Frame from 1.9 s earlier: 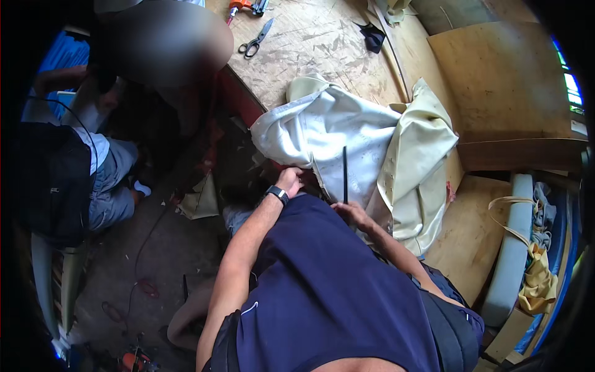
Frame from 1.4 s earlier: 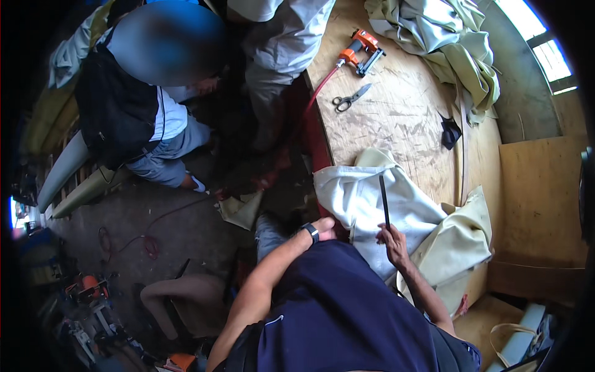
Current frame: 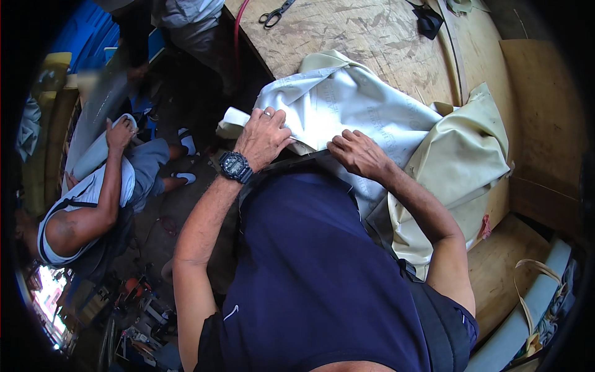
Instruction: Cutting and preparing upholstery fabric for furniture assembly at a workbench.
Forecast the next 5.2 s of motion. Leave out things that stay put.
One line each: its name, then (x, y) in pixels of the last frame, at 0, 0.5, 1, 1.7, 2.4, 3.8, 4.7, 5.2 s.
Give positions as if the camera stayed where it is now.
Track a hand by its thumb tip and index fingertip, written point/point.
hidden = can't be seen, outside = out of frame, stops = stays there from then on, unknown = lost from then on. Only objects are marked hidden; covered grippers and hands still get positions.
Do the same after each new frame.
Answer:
long thin metal blade knife: (316, 155) (314, 155) (314, 155) (315, 154) (320, 149) (311, 141) (302, 134) (330, 122)
left hand: (293, 141)/(283, 136) (292, 140)/(281, 135) (292, 140)/(282, 135) (289, 134)/(278, 129) (281, 119)/(267, 115) (276, 113)/(263, 108) (258, 100)/(246, 97) (253, 95)/(241, 95)
right hand: (338, 156)/(333, 148) (335, 156)/(328, 147) (332, 156)/(327, 148) (333, 153)/(334, 148) (345, 145)/(342, 138) (332, 140)/(330, 135) (323, 132)/(324, 128) (354, 122)/(353, 119)

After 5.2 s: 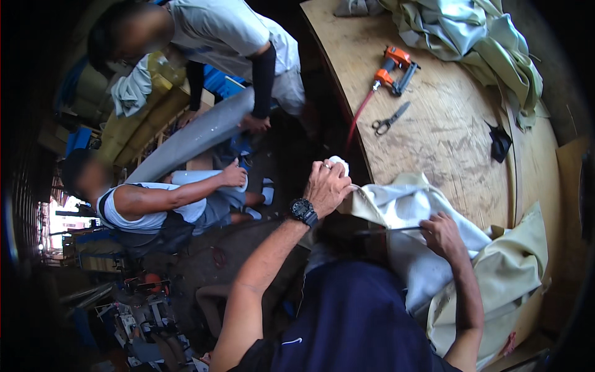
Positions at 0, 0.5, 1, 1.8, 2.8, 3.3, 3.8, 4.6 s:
cream upholstery fabric with white backing: (446, 256) (461, 258) (435, 249) (440, 248) (456, 253) (454, 250) (456, 246) (455, 244)
long thin metal blade knife: (404, 230) (429, 197) (428, 203) (461, 185) (390, 235) (383, 232) (391, 227) (393, 218)
left hand: (355, 191)/(345, 187) (364, 230)/(366, 227) (366, 220)/(364, 218) (382, 230)/(382, 217) (379, 219)/(375, 213) (377, 216)/(375, 213) (375, 199)/(371, 191) (371, 192)/(365, 186)
right hand: (424, 234)/(423, 231) (432, 228)/(428, 230) (437, 226)/(435, 215) (466, 212)/(464, 202) (406, 242)/(401, 232) (399, 238)/(395, 229) (410, 232)/(403, 220) (408, 225)/(402, 214)

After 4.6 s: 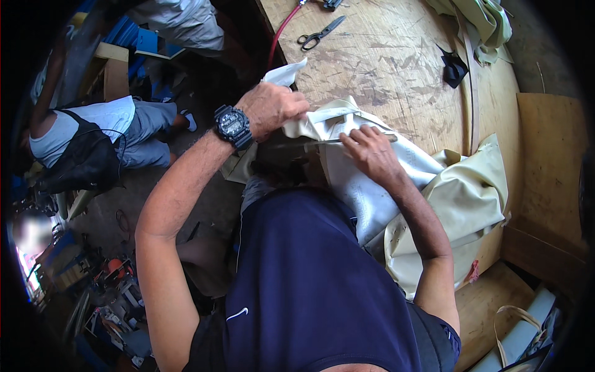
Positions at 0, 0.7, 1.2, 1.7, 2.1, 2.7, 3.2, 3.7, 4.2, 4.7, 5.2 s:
cream upholstery fabric with white backing: (411, 172) (410, 174) (413, 171) (415, 169) (415, 166) (411, 180) (398, 200) (394, 187) (398, 167) (389, 169) (387, 155)
long thin metal blade knife: (333, 142) (327, 142) (324, 137) (327, 131) (323, 128) (374, 132) (364, 169) (364, 196) (363, 183) (328, 74) (333, 64)
left hand: (303, 114)/(295, 107) (302, 106)/(291, 99) (302, 102)/(292, 95) (292, 86)/(281, 79) (292, 85)/(281, 78) (283, 135)/(277, 134) (324, 127)/(320, 122) (334, 65)/(338, 60) (306, 120)/(305, 111) (309, 139)/(308, 127) (316, 131)/(310, 117)
right hand: (352, 150)/(343, 137) (348, 149)/(340, 137) (349, 140)/(339, 129) (349, 138)/(342, 126) (347, 135)/(338, 124) (367, 163)/(369, 162) (344, 182)/(351, 182) (349, 209)/(353, 213) (353, 197)/(355, 205) (336, 95)/(340, 78) (341, 81)/(340, 87)

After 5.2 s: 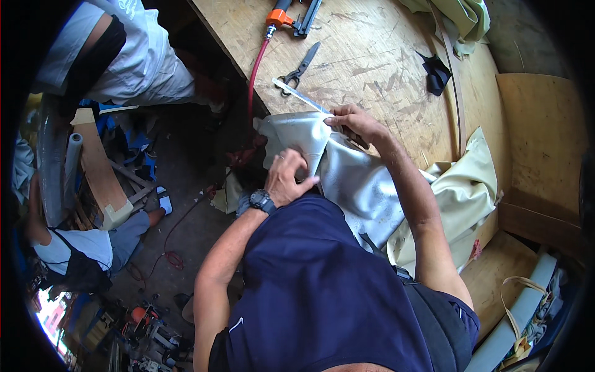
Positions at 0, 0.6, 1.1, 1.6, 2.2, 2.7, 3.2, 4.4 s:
cream upholstery fabric with white backing: (383, 191) (384, 191) (383, 199) (388, 198) (397, 199) (399, 194) (397, 197) (400, 201)
long thin metal blade knife: (314, 104) (322, 109) (336, 109) (319, 109) (322, 130) (353, 131) (345, 123) (334, 185)
left hand: (313, 180)/(304, 168) (300, 136)/(303, 135) (298, 147)/(310, 136) (295, 148)/(316, 144) (296, 136)/(315, 137) (316, 178)/(314, 164) (301, 183)/(297, 176) unknown
right hand: (326, 123)/(325, 127) (335, 137)/(329, 124) (345, 146)/(330, 137) (341, 133)/(334, 125) (335, 160)/(339, 155) (340, 141)/(340, 139) (344, 143)/(340, 144) (352, 196)/(341, 183)

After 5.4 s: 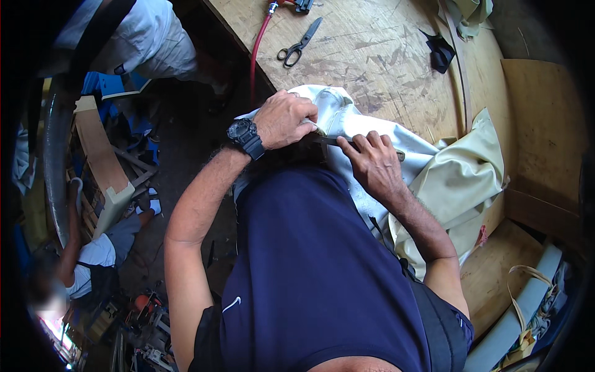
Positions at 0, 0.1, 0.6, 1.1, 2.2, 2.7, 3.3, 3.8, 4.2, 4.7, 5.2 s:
cream upholstery fabric with white backing: (406, 170) (406, 171) (408, 169) (407, 169) (384, 178) (385, 177) (386, 164) (390, 162) (391, 166) (386, 173) (384, 174)
long thin metal blade knife: (335, 142) (332, 140) (343, 139) (330, 137) (335, 132) (326, 126) (367, 75) (392, 109) (355, 123) (316, 117) (311, 119)
left hand: (313, 126)/(309, 120) (313, 127)/(309, 121) (309, 119)/(303, 114) (301, 114)/(296, 108) (289, 97)/(282, 92) (289, 102)/(281, 96) (282, 91)/(280, 87) (299, 108)/(296, 103) (296, 107)/(291, 103) (299, 108)/(292, 105) (299, 111)/(292, 108)
right hand: (354, 157)/(343, 139) (351, 155)/(341, 137) (366, 154)/(354, 138) (353, 152)/(340, 135) (369, 142)/(354, 130) (348, 138)/(334, 121) (386, 115)/(377, 108) (386, 114)/(381, 94) (390, 132)/(374, 119) (340, 123)/(327, 111) (337, 125)/(322, 114)

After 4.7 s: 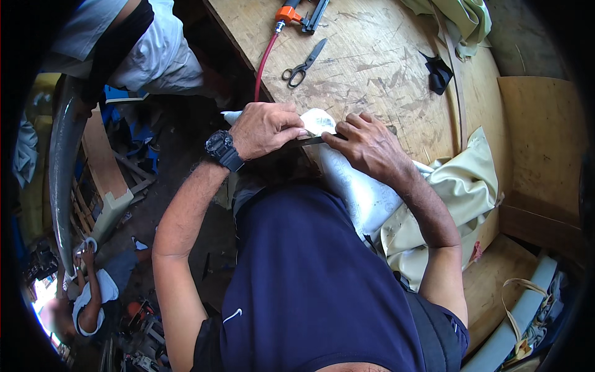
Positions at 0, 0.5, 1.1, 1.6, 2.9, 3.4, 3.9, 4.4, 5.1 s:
cream upholstery fabric with white backing: (383, 195) (381, 197) (382, 184) (384, 186) (372, 190) (359, 179) (364, 161) (374, 163) (373, 169)
long thin metal blade knife: (318, 140) (313, 142) (366, 107) (326, 146) (398, 143) (404, 145) (370, 99) (376, 98) (374, 105)
left hand: (303, 131)/(295, 128) (302, 134)/(295, 131) (291, 166)/(293, 161) (298, 198)/(299, 191) (256, 136)/(259, 121) (239, 118)/(245, 120) (180, 15)/(183, 11) (308, 158)/(308, 142) (315, 129)/(314, 123)
right hand: (341, 147)/(329, 135) (338, 148)/(324, 138) (376, 137)/(372, 132) (335, 152)/(348, 159) (402, 176)/(398, 166) (401, 172)/(398, 163) (374, 131)/(373, 133) (370, 124)/(364, 112) (368, 135)/(363, 129)

